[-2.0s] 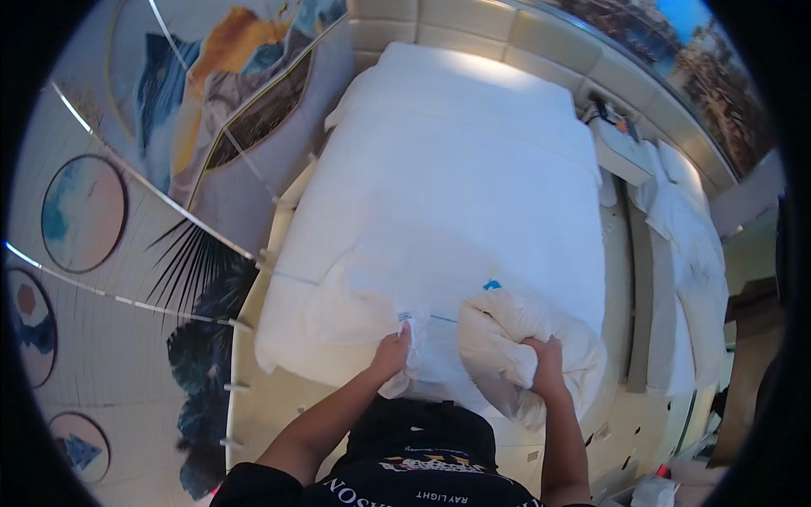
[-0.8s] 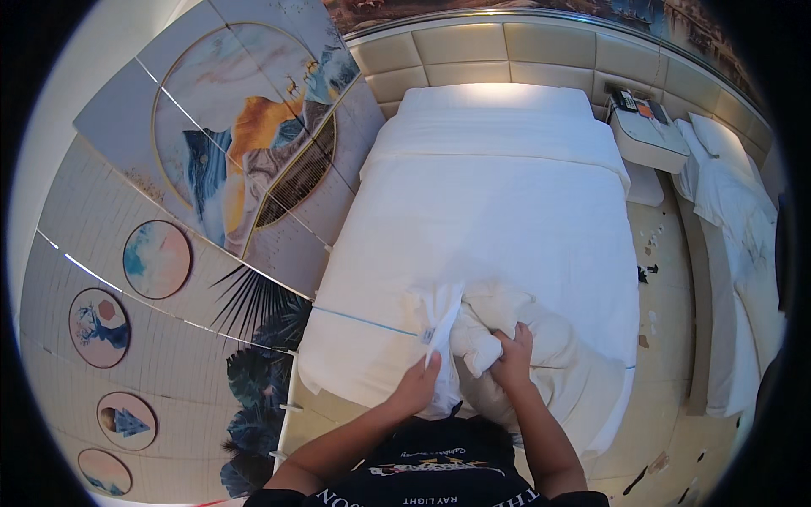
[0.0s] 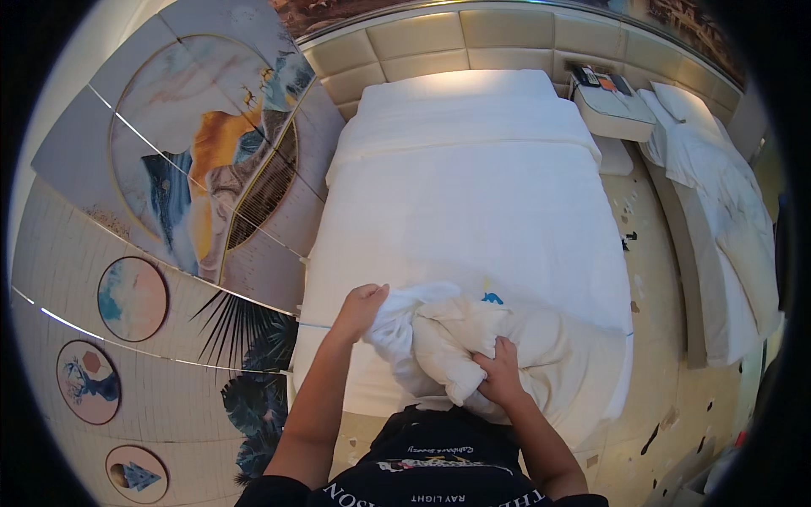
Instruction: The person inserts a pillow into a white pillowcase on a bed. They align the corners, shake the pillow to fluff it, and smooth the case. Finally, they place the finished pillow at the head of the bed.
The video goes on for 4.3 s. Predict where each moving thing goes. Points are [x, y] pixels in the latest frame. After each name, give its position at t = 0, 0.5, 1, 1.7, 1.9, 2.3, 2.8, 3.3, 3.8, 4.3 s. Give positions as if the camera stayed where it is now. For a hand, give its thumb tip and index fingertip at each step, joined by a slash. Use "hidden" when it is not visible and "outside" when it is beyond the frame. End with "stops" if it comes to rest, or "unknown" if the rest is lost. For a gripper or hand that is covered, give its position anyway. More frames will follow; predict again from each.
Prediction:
white pillowcase: [398, 327] [383, 324] [400, 297] [470, 337] [458, 321] [431, 343] [424, 314] [441, 314] [401, 328] [463, 331]
cream pillow: [509, 357] [517, 354] [526, 355] [550, 357] [547, 358] [530, 355] [516, 350] [538, 352] [508, 347] [558, 356]
left hand: [386, 290]/[385, 303] [359, 278]/[369, 270] [394, 282]/[364, 244] [504, 386]/[507, 340] [493, 354]/[479, 329] [432, 298]/[429, 298] [424, 326]/[417, 323] [482, 338]/[481, 325] [400, 307]/[403, 309] [525, 354]/[525, 344]
right hand: [478, 375]/[474, 358] [481, 369]/[481, 354] [490, 369]/[489, 354] [484, 360]/[487, 342] [476, 354]/[475, 336] [469, 364]/[457, 336] [467, 364]/[454, 334] [470, 358]/[469, 341] [470, 360]/[460, 334] [483, 372]/[475, 354]

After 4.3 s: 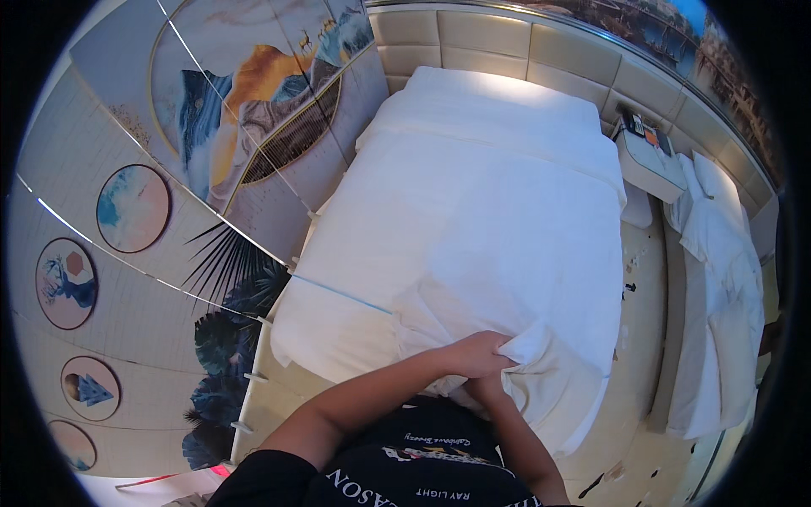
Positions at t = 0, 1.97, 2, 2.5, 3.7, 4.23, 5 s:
white pillowcase: [463, 322] [443, 311] [438, 306] [448, 314] [440, 311] [443, 322] [440, 325]
cream pillow: [539, 374] [518, 360] [518, 361] [524, 363] [517, 363] [531, 373] [524, 365]
left hand: [515, 361]/[516, 351] [459, 302]/[455, 296] [451, 292]/[447, 287] [488, 352]/[481, 333] [470, 347]/[469, 337] [489, 363]/[494, 350] [479, 360]/[481, 346]
right hand: [464, 369]/[461, 349] [457, 361]/[448, 335] [459, 362]/[448, 336] [450, 363]/[448, 342] [440, 347]/[449, 324] [440, 349]/[446, 328] [437, 367]/[433, 339]

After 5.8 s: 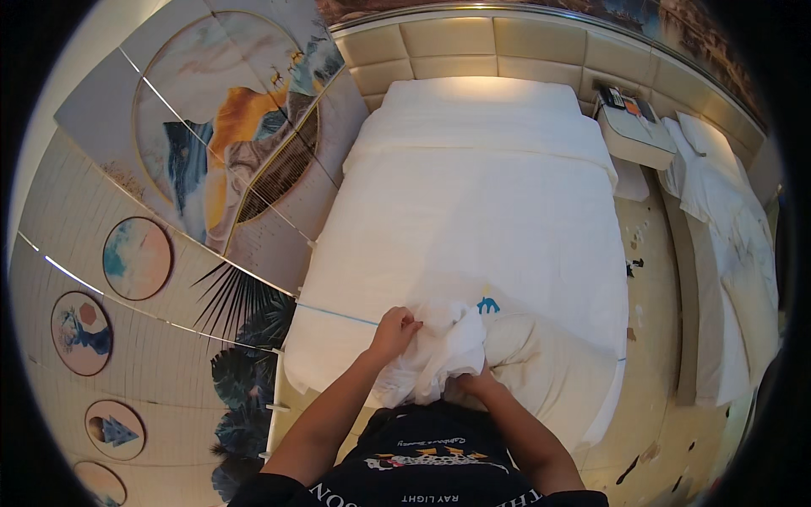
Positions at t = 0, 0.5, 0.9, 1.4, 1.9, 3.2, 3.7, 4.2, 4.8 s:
white pillowcase: [436, 350] [429, 351] [430, 339] [433, 348] [435, 356] [446, 343] [453, 345] [464, 353] [455, 345]
cream pillow: [530, 364] [530, 365] [532, 363] [529, 363] [533, 364] [532, 370] [535, 376] [527, 384] [522, 373]
left hand: [417, 326]/[411, 324] [402, 320]/[394, 318] [456, 339]/[448, 326] [443, 338]/[442, 337] [428, 304]/[429, 304] [445, 315]/[444, 317] [459, 310]/[456, 310] [450, 285]/[450, 287] [472, 263]/[470, 275]
right hand: [444, 368]/[443, 352] [443, 358]/[455, 332] [448, 350]/[454, 326] [464, 331]/[457, 321] [457, 348]/[465, 322] [479, 330]/[480, 324] [473, 339]/[504, 326] [525, 368]/[526, 362] [450, 390]/[447, 371]

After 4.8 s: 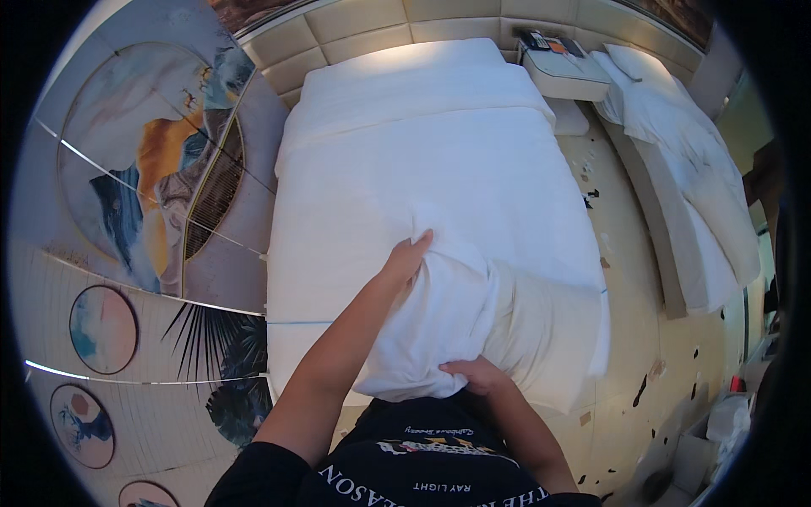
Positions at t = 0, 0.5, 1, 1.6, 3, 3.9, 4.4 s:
white pillowcase: [433, 319] [416, 318] [447, 278] [465, 272] [416, 254] [451, 257] [417, 249]
cream pillow: [509, 330] [496, 318] [502, 301] [512, 298] [468, 278] [491, 292] [473, 286]
left hand: [428, 232]/[429, 245] [384, 321]/[401, 316] [405, 298]/[425, 295] [438, 303]/[446, 296] [405, 286]/[415, 274] [430, 276]/[439, 275] [365, 280]/[357, 276]
right hand: [443, 367]/[434, 348] [444, 361]/[431, 347] [480, 322]/[466, 317] [492, 307]/[490, 291] [436, 301]/[429, 280] [473, 302]/[496, 276] [454, 279]/[451, 272]

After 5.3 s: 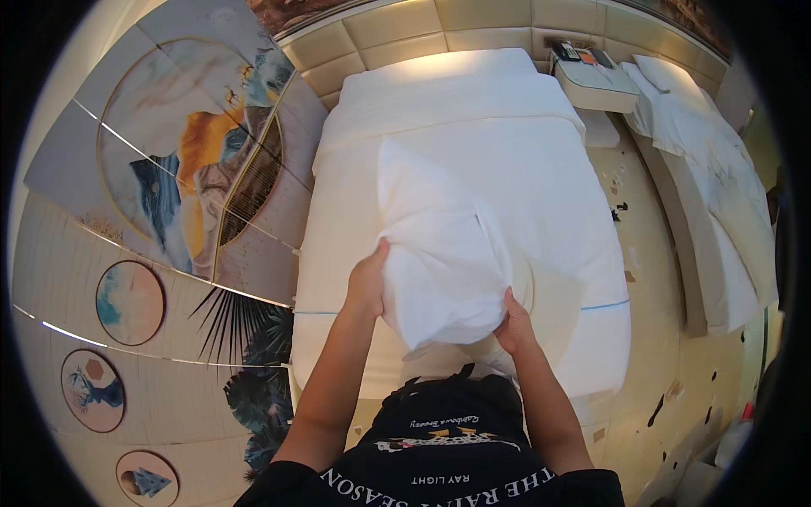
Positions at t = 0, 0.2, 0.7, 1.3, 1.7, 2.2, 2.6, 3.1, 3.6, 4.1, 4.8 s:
white pillowcase: [441, 260] [448, 242] [439, 261] [433, 293] [413, 311] [397, 321] [409, 330] [405, 315] [409, 316] [413, 307] [418, 299]
cream pillow: [488, 292] [501, 290] [502, 294] [492, 303] [477, 312] [468, 318] [477, 321] [470, 310] [477, 315] stops
left hand: [383, 240]/[401, 251] [401, 218]/[416, 225] [381, 226]/[402, 231] [362, 313]/[374, 309] [394, 358]/[393, 350] [374, 320]/[334, 293] [371, 280]/[361, 289] [354, 267]/[339, 261] [352, 261]/[342, 256] [353, 238]/[346, 238] [368, 220]/[356, 221]
right hand: [506, 290]/[490, 286] [454, 317]/[443, 304] [483, 341]/[482, 334] [531, 273]/[513, 277] [442, 249]/[461, 253] [437, 297]/[436, 296] [439, 304]/[437, 308] [446, 241]/[452, 249] [481, 265]/[483, 276] [495, 294]/[499, 291] [473, 341]/[475, 342]

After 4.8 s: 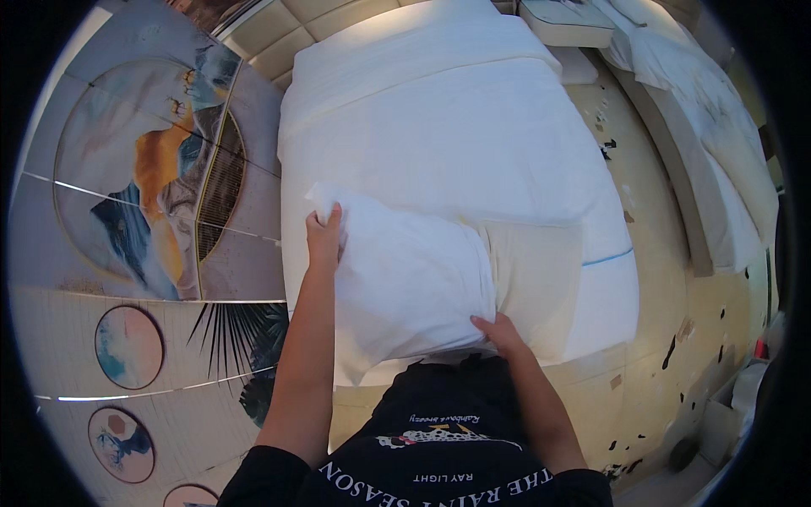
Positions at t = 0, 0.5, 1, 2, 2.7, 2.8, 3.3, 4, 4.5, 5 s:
white pillowcase: [408, 281] [398, 294] [409, 256] [416, 298] [421, 310] [420, 311] [434, 324] [372, 311] [408, 310] [397, 312]
cream pillow: [474, 285] [459, 293] [469, 271] [489, 292] [484, 297] [482, 298] [495, 306] [483, 305] [486, 303] [482, 310]
left hand: [339, 207]/[326, 209] [368, 343]/[344, 338] [368, 250]/[361, 254] [337, 297]/[350, 300] [365, 321]/[353, 317] [373, 315]/[360, 308] [437, 270]/[414, 272] [427, 332]/[404, 336] [419, 338]/[401, 336] [429, 352]/[412, 349]
right hand: [475, 316]/[476, 314] [484, 304]/[480, 306] [447, 314]/[449, 304] [512, 313]/[518, 311] [510, 297]/[516, 292] [502, 293]/[509, 286] [506, 307]/[508, 309] [462, 295]/[471, 266] [533, 280]/[538, 276] [480, 267]/[483, 260]

